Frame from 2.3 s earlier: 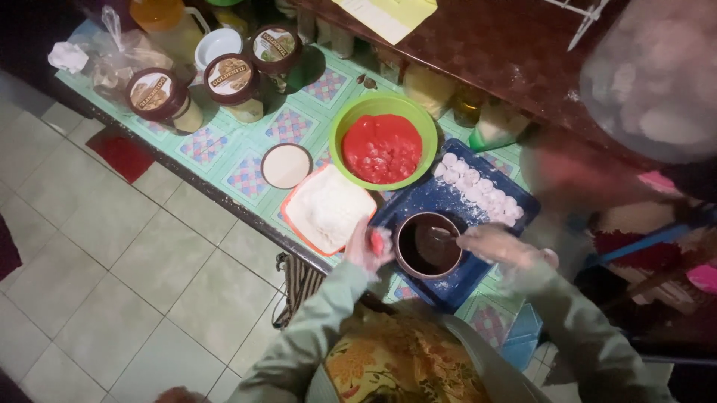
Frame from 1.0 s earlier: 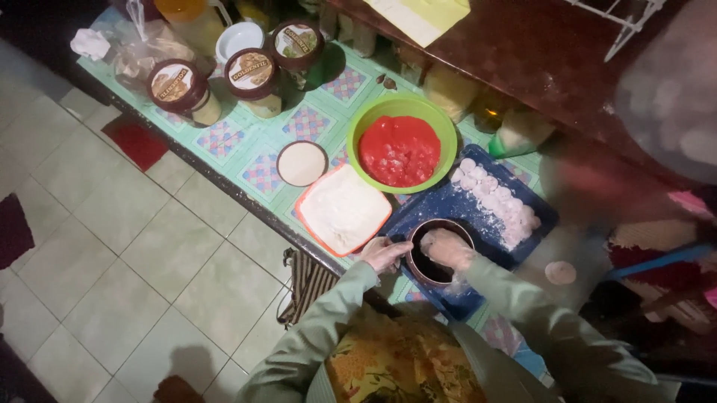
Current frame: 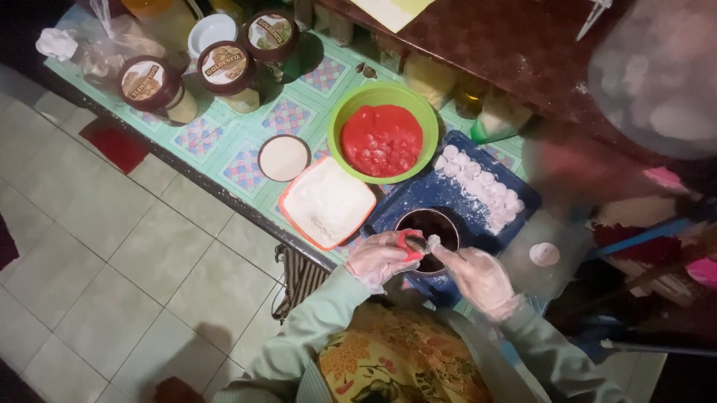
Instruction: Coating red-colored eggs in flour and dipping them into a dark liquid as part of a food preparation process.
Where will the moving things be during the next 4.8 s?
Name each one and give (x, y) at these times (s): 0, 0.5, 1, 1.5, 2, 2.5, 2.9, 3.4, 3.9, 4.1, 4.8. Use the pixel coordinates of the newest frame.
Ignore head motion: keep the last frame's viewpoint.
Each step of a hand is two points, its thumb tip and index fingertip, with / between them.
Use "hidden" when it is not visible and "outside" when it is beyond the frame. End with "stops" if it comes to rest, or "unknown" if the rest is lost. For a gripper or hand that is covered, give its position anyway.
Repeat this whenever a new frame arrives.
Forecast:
metal spoon: (426, 246) (436, 253) (423, 235) (409, 215) stops
red dough ball: (410, 244) (400, 235) (415, 234) (426, 243) (425, 230) (415, 238) (416, 234) (409, 238) (392, 232) (361, 204) (309, 210)
left hand: (412, 255)/(416, 236) (395, 240)/(406, 219) (399, 223)/(415, 222) (423, 270)/(434, 218) (427, 242)/(428, 226) (411, 231)/(407, 228) (401, 217)/(400, 219) (406, 227)/(413, 223) (402, 238)/(392, 193) (348, 226)/(315, 207) (302, 230)/(292, 226)
right hand: (454, 263)/(436, 249) (442, 252)/(439, 248) (435, 240)/(430, 237) (418, 266)/(437, 227) (423, 234)/(423, 223) (420, 233)/(426, 227) (416, 231)/(416, 230) (410, 231)/(408, 227) (376, 222)/(380, 197) (350, 216)/(344, 197) (318, 214)/(308, 199)

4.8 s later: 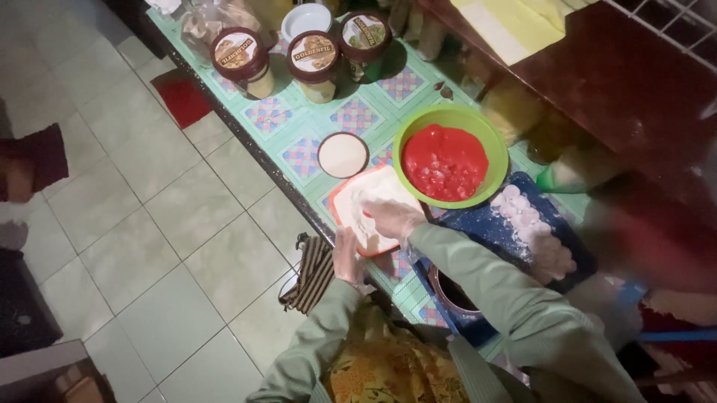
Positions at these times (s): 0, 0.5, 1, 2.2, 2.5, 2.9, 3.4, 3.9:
open brown jar of chocolate filling: (459, 287) (459, 287) (459, 287) (469, 278) (462, 265) (387, 196) (301, 165) (324, 147)
metal spoon: (489, 252) (489, 252) (489, 252) (489, 252) (459, 252) (378, 170) (279, 159) (305, 142)
red dough ball: (369, 213) (379, 212) (388, 211) (438, 203) (515, 203) (467, 261) (441, 259) (419, 242)
left hand: (352, 230)/(341, 223) (351, 221)/(342, 222) (359, 246)/(366, 245) (440, 275)/(431, 268) (432, 272)/(427, 263) (354, 256)/(353, 211) (285, 171)/(290, 182) (347, 158)/(338, 150)
right hand: (373, 219)/(368, 202) (404, 224)/(394, 232) (399, 210)/(391, 214) (428, 216)/(421, 191) (493, 218)/(497, 193) (456, 276)/(455, 262) (430, 264)/(436, 247) (440, 236)/(441, 224)

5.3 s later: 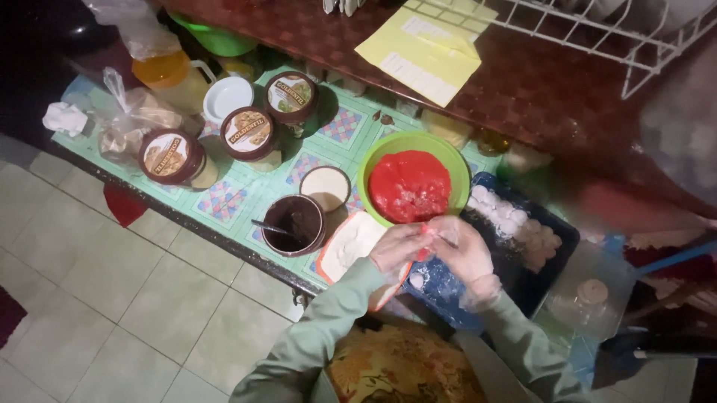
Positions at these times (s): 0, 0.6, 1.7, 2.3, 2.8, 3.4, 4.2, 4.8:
red dough ball: (426, 233) (437, 250) (381, 265) (357, 276) (295, 282) (286, 278) stops
left hand: (440, 230)/(435, 228) (443, 255)/(438, 246) (369, 252)/(369, 250) (344, 267)/(350, 262) (270, 270)/(297, 270) (277, 247)/(292, 271) (279, 245)/(287, 269) (279, 243)/(285, 270)
right hand: (424, 241)/(431, 222) (438, 267)/(443, 256) (411, 222)/(399, 211) (363, 262)/(361, 257) (280, 230)/(279, 225) (302, 227)/(309, 226) (289, 228)/(297, 230) (281, 230)/(288, 229)

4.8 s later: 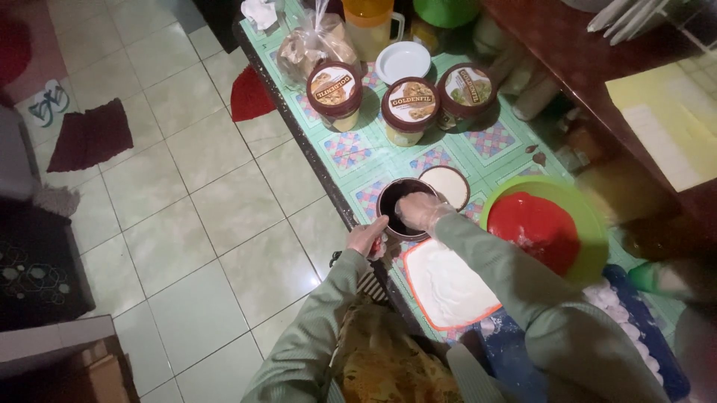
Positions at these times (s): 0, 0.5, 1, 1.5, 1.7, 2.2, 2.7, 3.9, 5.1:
red dough ball: (375, 247) (374, 248) (369, 237) (404, 218) (405, 219) (402, 220) (398, 221) (395, 212) (413, 201)
left hand: (390, 219)/(379, 244) (385, 219)/(380, 240) (367, 210)/(376, 229) (381, 194)/(407, 203) (381, 195)/(405, 206) (378, 194)/(404, 207) (375, 192)/(402, 206) (380, 192)/(388, 195) (386, 188)/(415, 191)
right hand: (400, 209)/(405, 212) (398, 219)/(399, 224) (426, 213)/(420, 210) (441, 226)/(434, 220) (441, 225)/(433, 220) (438, 223)/(431, 219) (442, 224)/(433, 218) (431, 216)/(427, 207) (407, 219)/(407, 210)

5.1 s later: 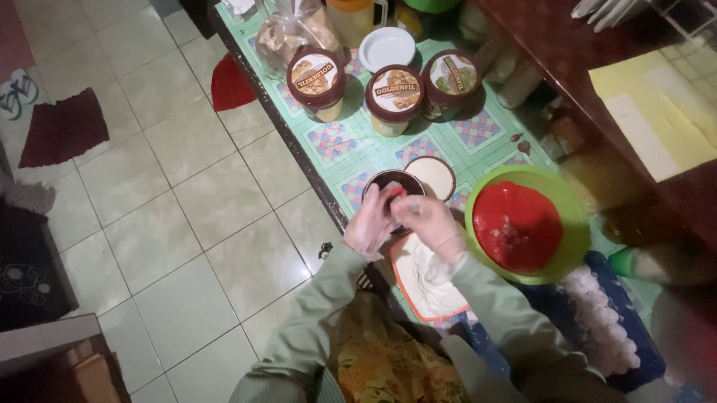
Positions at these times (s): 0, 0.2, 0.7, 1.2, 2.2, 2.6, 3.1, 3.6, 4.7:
red dough ball: (397, 196) (404, 202) (410, 219) (431, 249) (471, 307) (473, 301) (467, 303) (454, 285) (442, 289)
left hand: (369, 184)/(399, 185) (370, 187)/(403, 186) (417, 232)/(414, 209) (426, 241)/(436, 240) (464, 297)/(465, 294) (466, 300)/(468, 286) (467, 294)/(463, 278) (411, 267)/(417, 249) (392, 287)/(388, 268)
right hand: (391, 214)/(392, 206) (392, 221)/(417, 197) (416, 216)/(419, 214) (435, 237)/(436, 226) (475, 308)/(478, 303) (485, 309)/(484, 299) (485, 305)/(481, 302) (448, 293)/(459, 264) (445, 298)/(434, 286)

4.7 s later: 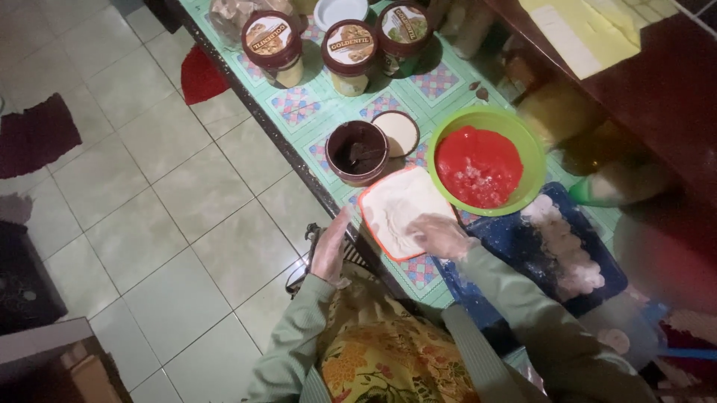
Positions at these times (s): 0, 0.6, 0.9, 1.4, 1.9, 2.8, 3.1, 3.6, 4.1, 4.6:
red dough ball: (412, 233) (413, 225) (418, 233) (409, 234) (413, 220) (470, 247) (456, 269) stops
red dough ball: hidden hidden hidden hidden hidden hidden hidden hidden (475, 187) (492, 202)
left hand: (349, 213)/(350, 205) (353, 219)/(355, 207) (358, 218)/(361, 206) (356, 216)/(360, 206) (362, 217)/(363, 206) (381, 211)/(384, 201) (425, 207)/(427, 201) (453, 211)/(446, 206) (448, 209)/(444, 205) (489, 222)/(490, 201)
right hand: (414, 239)/(405, 231) (424, 233)/(412, 230) (429, 239)/(415, 234) (404, 240)/(401, 224) (408, 217)/(410, 214) (454, 254)/(460, 239) (466, 261)/(464, 246) (458, 178)/(457, 174) (466, 198)/(465, 188) (492, 204)/(521, 174)

